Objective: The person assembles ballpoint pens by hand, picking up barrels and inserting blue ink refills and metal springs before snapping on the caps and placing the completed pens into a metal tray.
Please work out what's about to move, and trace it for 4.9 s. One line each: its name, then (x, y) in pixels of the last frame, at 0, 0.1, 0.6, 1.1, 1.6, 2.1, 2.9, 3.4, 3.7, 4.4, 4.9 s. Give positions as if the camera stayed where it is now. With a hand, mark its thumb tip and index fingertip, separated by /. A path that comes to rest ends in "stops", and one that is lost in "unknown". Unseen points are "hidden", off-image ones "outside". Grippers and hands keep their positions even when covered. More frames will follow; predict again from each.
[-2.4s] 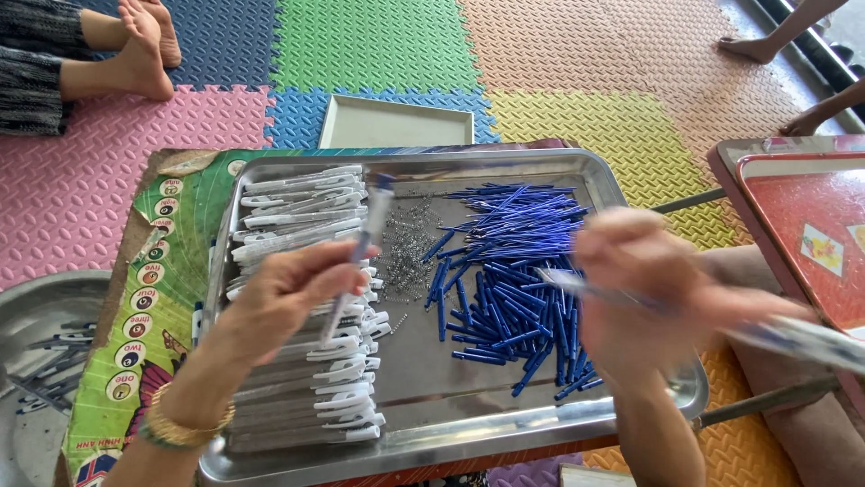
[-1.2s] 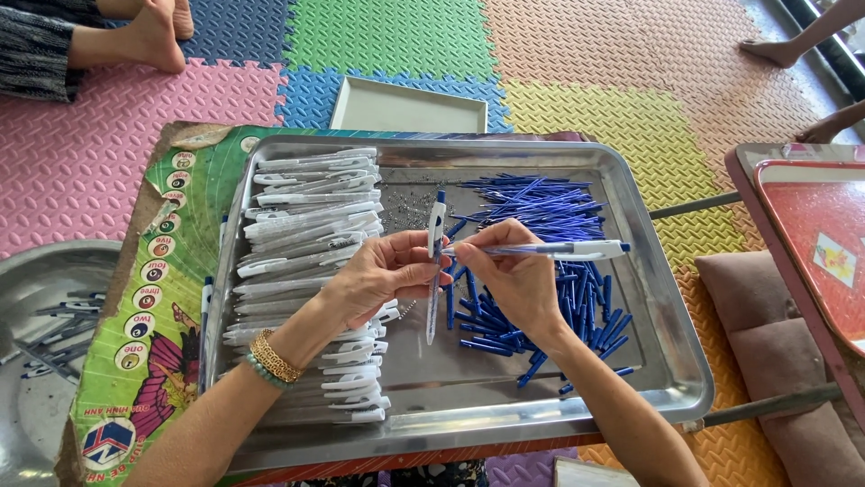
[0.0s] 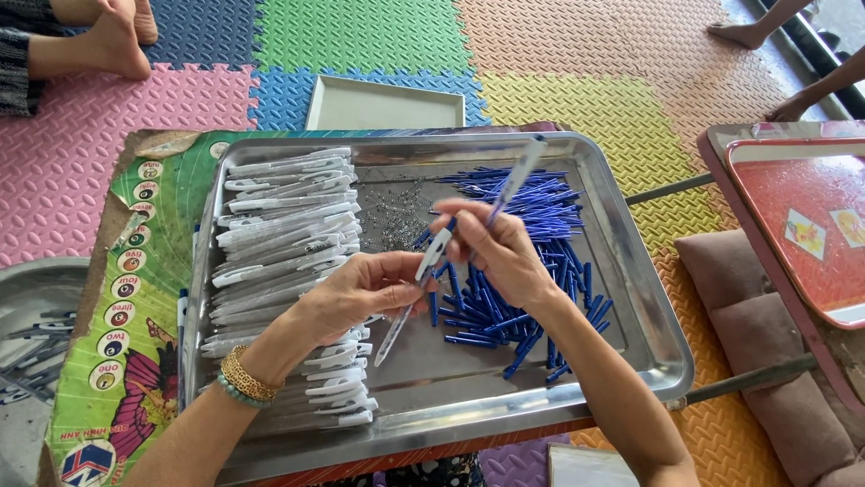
white and blue ballpoint pen: (511, 187) (501, 187) (581, 156) (512, 202) (481, 215) (485, 205) (549, 182) (562, 184) (564, 184) (571, 183) (502, 242)
white-clip clear pen: (412, 295) (411, 301) (404, 326) (408, 260) (404, 240) (357, 215) hidden hidden hidden hidden hidden
white-clip clear pen: (182, 338) (182, 338) (182, 338) (182, 338) (182, 338) (182, 338) (182, 338) (182, 338) (182, 338) (107, 336) (291, 264)
left hand: (423, 295)/(438, 265) (422, 303)/(441, 266) (413, 326)/(439, 254) (402, 265)/(418, 250) (369, 228)/(391, 235) (324, 208)/(336, 219) (305, 169)/(306, 155) (296, 173)/(287, 141) (158, 205)/(147, 189) (147, 315)/(143, 292) (318, 251)/(326, 209)
right hand: (464, 213)/(440, 211) (454, 224)/(435, 232) (547, 180)/(539, 196) (478, 213)/(453, 222) (445, 227)/(428, 230) (475, 214)/(469, 209) (531, 191)/(523, 187) (554, 193)/(546, 174) (549, 185)/(545, 170) (541, 185)/(529, 188) (424, 247)/(425, 244)

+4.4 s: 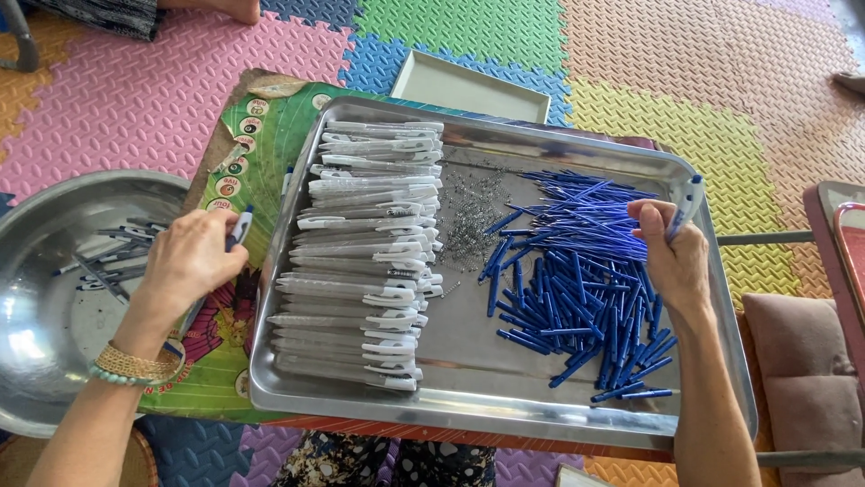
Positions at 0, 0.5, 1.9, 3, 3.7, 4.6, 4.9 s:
white and blue ballpoint pen: (681, 214) (605, 259) (624, 296) (704, 213) (651, 187) (653, 182) (685, 203)
white-clip clear pen: (223, 260) (422, 234) (473, 277) (467, 303) (459, 232) (395, 216) hidden
left hand: (237, 248)/(237, 226) (417, 225)/(431, 187) (484, 274)/(496, 252) (476, 301)/(497, 275) (445, 238)/(456, 232) (380, 229)/(396, 224) (388, 253)/(397, 220)
right hand: (647, 209)/(628, 209) (520, 246)/(520, 243) (527, 248)/(521, 249) (672, 221)/(662, 227) (620, 194)/(604, 197) (623, 199)/(604, 199) (661, 209)/(645, 210)

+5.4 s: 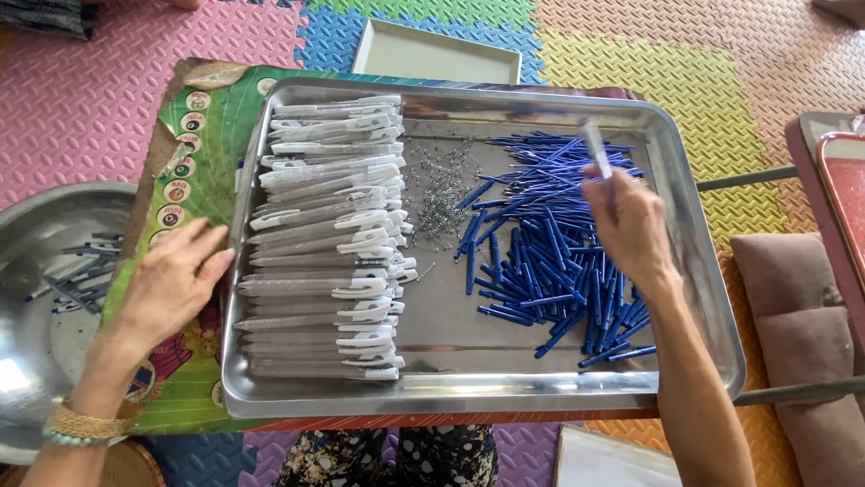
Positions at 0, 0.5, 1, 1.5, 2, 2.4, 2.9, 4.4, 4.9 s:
white and blue ballpoint pen: (600, 162) (560, 181) (558, 183) (560, 181) (563, 179) (561, 179) (558, 179) (549, 184) (547, 185)
white-clip clear pen: hidden hidden hidden hidden hidden hidden hidden (196, 392) (213, 392)
left hand: (229, 257)/(223, 223) (214, 189)/(212, 157) (258, 151)/(242, 121) (244, 169)/(245, 149) (231, 269)/(225, 232) (223, 333)/(224, 286) (193, 271)/(186, 229) (246, 286)/(209, 237) (243, 410)/(211, 306)
right hand: (590, 185)/(590, 174) (553, 205)/(549, 191) (554, 208)/(550, 195) (557, 208)/(552, 192) (558, 205)/(552, 186) (557, 204)/(549, 183) (549, 205)/(548, 188) (546, 211)/(541, 192) (544, 211)/(540, 191)

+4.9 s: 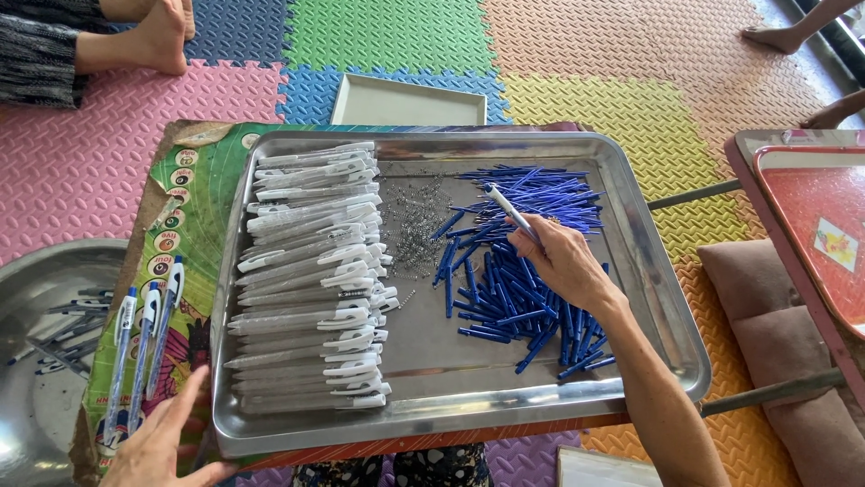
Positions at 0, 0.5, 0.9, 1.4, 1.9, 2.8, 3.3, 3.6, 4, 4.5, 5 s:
white and blue ballpoint pen: (515, 216) (521, 217) (460, 228) (514, 214) (546, 228) (521, 241) (462, 335) (544, 214) (505, 176) (566, 220) (489, 206)
white-clip clear pen: (205, 446) (136, 442) (381, 307) (395, 225) (402, 251) (421, 275) (414, 277) (422, 294) (424, 326) (415, 291) (366, 241)
left hand: (236, 463)/(202, 358) outside/(151, 451) (360, 332)/(380, 308) (384, 256)/(383, 212) (401, 243)/(411, 217) (427, 276)/(434, 243) (427, 271)/(430, 249) (432, 294)/(448, 269) (437, 331)/(454, 268) (413, 298)/(436, 259) (401, 234)/(418, 232)
right hand: (515, 241)/(510, 222) (516, 240)/(513, 233) (447, 256)/(428, 233) (474, 242)/(461, 234) (526, 223)/(477, 246) (434, 254)/(446, 247) (422, 282)/(418, 284) (485, 218)/(465, 212) (486, 208)/(478, 228) (546, 241)/(552, 244) (459, 226)/(447, 240)

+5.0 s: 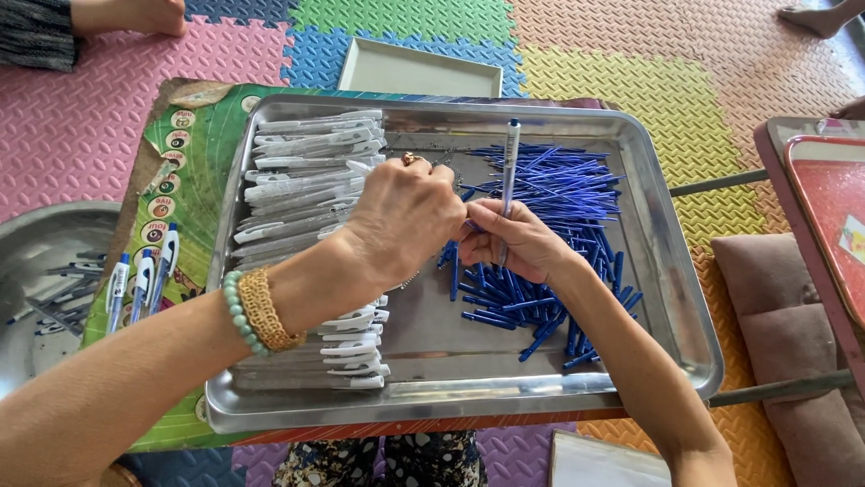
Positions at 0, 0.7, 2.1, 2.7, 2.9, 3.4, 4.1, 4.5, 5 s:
white and blue ballpoint pen: (508, 187) (532, 170) (596, 149) (620, 141) (644, 168) (542, 235) (539, 241) (535, 241) (532, 247)
white-clip clear pen: (376, 217) (314, 149) hidden hidden hidden hidden hidden hidden hidden
white-clip clear pen: (115, 300) (115, 300) (115, 300) (82, 317) outside (400, 250) (413, 251) (414, 253) (414, 258)
left hand: (413, 213)/(432, 211) (317, 169)/(329, 155) (172, 256)/(148, 236) (138, 314)/(129, 284) (155, 273)/(150, 243) (406, 251)/(425, 220) (424, 254)/(440, 222) (425, 256)/(442, 225) (430, 261)/(439, 228)
right hand: (475, 207)/(462, 221) (498, 193)/(490, 198) (575, 156)/(564, 150) (581, 146)/(561, 154) (597, 149)/(551, 182) (441, 234)/(450, 227) (442, 235)/(447, 227) (441, 237)/(448, 230) (434, 241)/(441, 239)

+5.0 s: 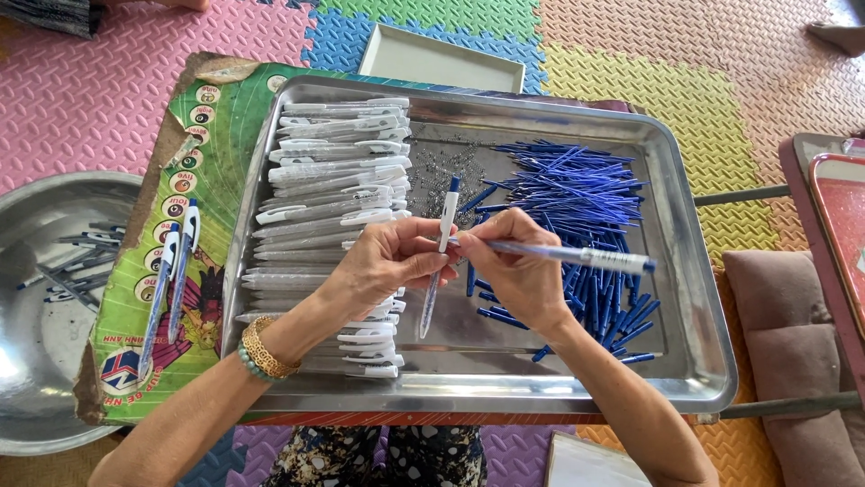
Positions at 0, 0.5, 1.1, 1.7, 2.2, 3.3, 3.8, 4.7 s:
white and blue ballpoint pen: (557, 253) (551, 288) (554, 171) (630, 208) (553, 186) (576, 183) (629, 165) (621, 172)
white-clip clear pen: (439, 257) (437, 254) (450, 303) (446, 262) hidden hidden hidden hidden
left hand: (449, 259)/(459, 226) (448, 256)/(460, 226) (457, 306)/(488, 254) (446, 273)/(464, 244) (474, 199)/(474, 203) (440, 210)/(445, 194) (408, 174)/(418, 161) (188, 271)/(184, 267)
right hand: (455, 239)/(463, 238) (458, 243)/(464, 248) (501, 210)/(497, 219) (586, 229)/(592, 218) (513, 207)/(495, 209) (532, 198)/(522, 197) (617, 178)/(611, 162) (584, 180)/(569, 174)

